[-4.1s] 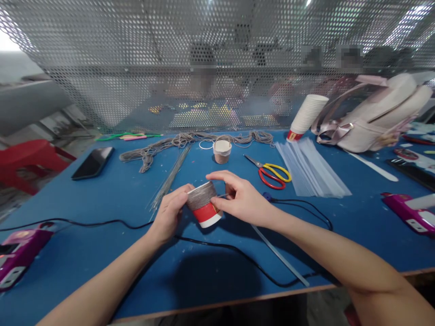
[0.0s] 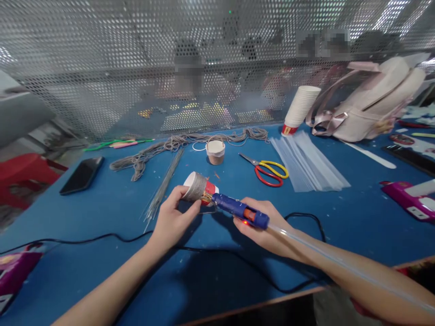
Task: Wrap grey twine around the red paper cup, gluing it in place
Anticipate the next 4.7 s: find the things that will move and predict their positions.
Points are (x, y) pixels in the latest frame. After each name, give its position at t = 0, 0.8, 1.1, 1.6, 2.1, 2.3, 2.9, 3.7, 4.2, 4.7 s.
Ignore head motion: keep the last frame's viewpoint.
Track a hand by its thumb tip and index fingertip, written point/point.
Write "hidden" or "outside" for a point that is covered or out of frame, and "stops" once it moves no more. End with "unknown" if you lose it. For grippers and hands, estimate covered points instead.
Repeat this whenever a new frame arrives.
red paper cup wrapped with grey twine: (200, 189) (201, 191) (200, 191) (201, 192) (201, 192) (201, 192) (201, 192) (201, 194) (202, 197) (202, 199)
blue hot glue gun: (239, 210) (235, 218) (237, 217) (238, 219) (236, 221) (235, 223) (236, 224) (241, 213) (243, 214) (245, 207)
left hand: (198, 201)/(196, 196) (200, 203)/(197, 198) (200, 203)/(197, 198) (199, 204)/(196, 200) (198, 205)/(196, 200) (199, 205)/(196, 200) (198, 205)/(197, 201) (197, 207)/(198, 201) (198, 209)/(198, 204) (196, 210)/(195, 208)
right hand: (236, 221)/(237, 219) (234, 227)/(238, 227) (235, 227)/(239, 226) (236, 227)/(240, 227) (236, 229)/(238, 228) (236, 231)/(236, 229) (236, 231)/(240, 231) (238, 223)/(247, 227) (238, 222)/(251, 228) (241, 219)/(252, 224)

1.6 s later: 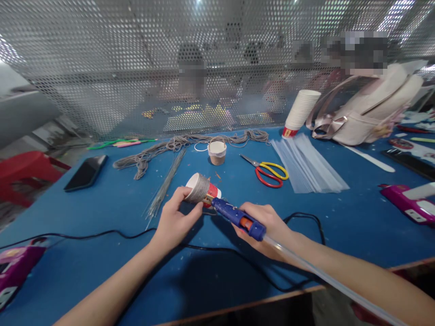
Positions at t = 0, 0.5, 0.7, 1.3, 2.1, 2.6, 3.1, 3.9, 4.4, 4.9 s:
blue hot glue gun: (238, 217) (236, 219) (235, 222) (236, 222) (241, 212) (243, 212) (246, 206) (247, 207) (244, 212) (248, 208)
left hand: (200, 203)/(198, 199) (200, 203)/(197, 199) (200, 203)/(198, 199) (200, 204)/(198, 199) (199, 205)/(199, 200) (199, 207)/(199, 202) (197, 209)/(197, 206) (198, 210)/(194, 207) (199, 208)/(199, 204) (197, 206)/(196, 200)
right hand: (236, 225)/(240, 226) (236, 227)/(239, 227) (236, 229)/(236, 227) (236, 229)/(240, 229) (238, 221)/(247, 226) (238, 221)/(251, 227) (241, 217)/(252, 222) (242, 219)/(255, 224) (240, 222)/(252, 228) (242, 218)/(250, 222)

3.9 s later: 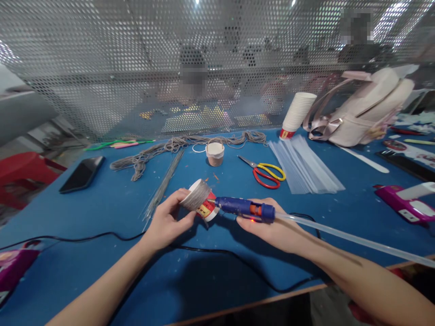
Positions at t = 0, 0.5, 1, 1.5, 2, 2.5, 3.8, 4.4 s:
red paper cup wrapped with grey twine: (201, 200) (201, 198) (199, 196) (189, 188) (192, 192) (197, 196) (200, 205) (199, 207)
blue hot glue gun: (244, 208) (241, 213) (245, 209) (230, 215) hidden hidden hidden hidden
left hand: (196, 211)/(192, 208) (197, 210)/(196, 206) (194, 207)/(193, 202) (185, 198)/(182, 194) (191, 207)/(191, 201) (195, 209)/(194, 206) (200, 214)/(200, 211) (198, 212)/(195, 212)
right hand: (239, 221)/(252, 226) (237, 223)/(249, 229) (239, 219)/(248, 223) (250, 219)/(238, 213) (205, 210)/(210, 206) (212, 210)/(210, 214) (211, 207)/(213, 211) (211, 206)/(213, 210)

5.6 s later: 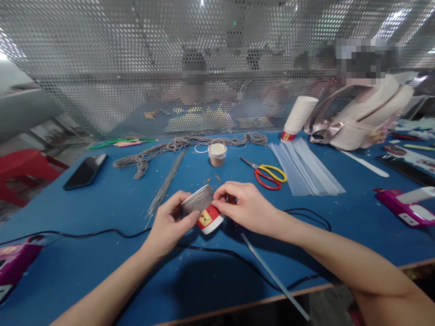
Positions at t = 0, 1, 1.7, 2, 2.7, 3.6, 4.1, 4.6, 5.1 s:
red paper cup wrapped with grey twine: (203, 209) (195, 207) (199, 192) (197, 192) (201, 203) (189, 190) (192, 191) (198, 194) (205, 197)
blue hot glue gun: hidden (224, 211) (224, 211) (224, 211) (224, 211) (231, 214) (236, 208) (246, 217) (246, 195)
left hand: (199, 211)/(194, 209) (183, 198)/(178, 207) (192, 207)/(188, 192) (192, 207)/(190, 198) (200, 211)/(198, 205) (184, 200)/(179, 193) (185, 199)/(182, 193) (191, 204)/(189, 199) (200, 209)/(199, 206)
right hand: (215, 202)/(216, 206) (210, 210)/(213, 193) (213, 213)/(207, 183) (212, 210)/(205, 195) (213, 205)/(215, 212) (242, 220)/(232, 217) (250, 216)/(237, 203) (238, 227)/(245, 232) (231, 209)/(233, 202)

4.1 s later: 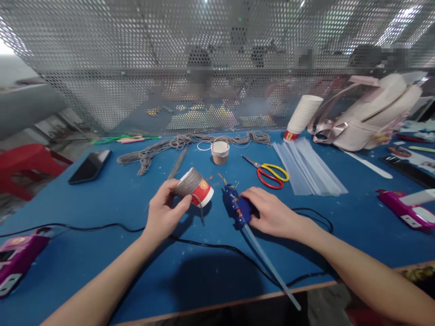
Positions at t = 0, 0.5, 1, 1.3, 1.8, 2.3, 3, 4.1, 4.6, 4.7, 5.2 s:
red paper cup wrapped with grey twine: (194, 187) (200, 191) (207, 193) (205, 196) (208, 200) (190, 186) (131, 158) (194, 181) (196, 187) stops
blue hot glue gun: (238, 206) (249, 214) (249, 192) (233, 189) (234, 189) (258, 187) (219, 265) (233, 205) (230, 208) (231, 208) (230, 212)
left hand: (188, 195)/(185, 189) (194, 200)/(192, 195) (203, 206)/(201, 202) (204, 209)/(204, 207) (204, 207)/(201, 204) (186, 191)/(181, 189) (128, 160)/(114, 161) (190, 189)/(185, 185) (193, 196)/(190, 193) stops
right hand: (251, 214)/(239, 201) (240, 224)/(246, 229) (234, 206)/(235, 199) (217, 204)/(223, 196) (223, 203)/(226, 197) (243, 200)/(246, 197) (226, 290)/(222, 279) (228, 217)/(227, 212) (225, 218)/(228, 220) (226, 218)/(229, 221) (223, 221)/(231, 226)

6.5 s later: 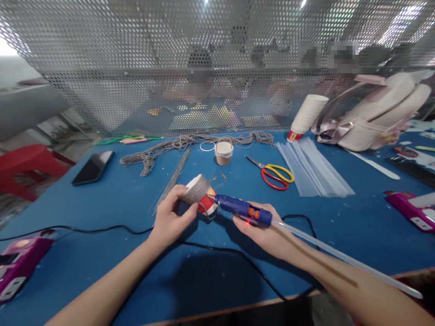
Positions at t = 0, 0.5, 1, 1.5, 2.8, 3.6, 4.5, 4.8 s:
red paper cup wrapped with grey twine: (201, 195) (201, 198) (201, 198) (201, 198) (201, 196) (201, 200) stops
right hand: (235, 220)/(250, 227) (237, 216)/(252, 226) (237, 216)/(252, 228) (237, 219)/(252, 226) (241, 215)/(245, 218) (239, 222)/(251, 229) (243, 220)/(254, 225) (240, 225)/(253, 232)

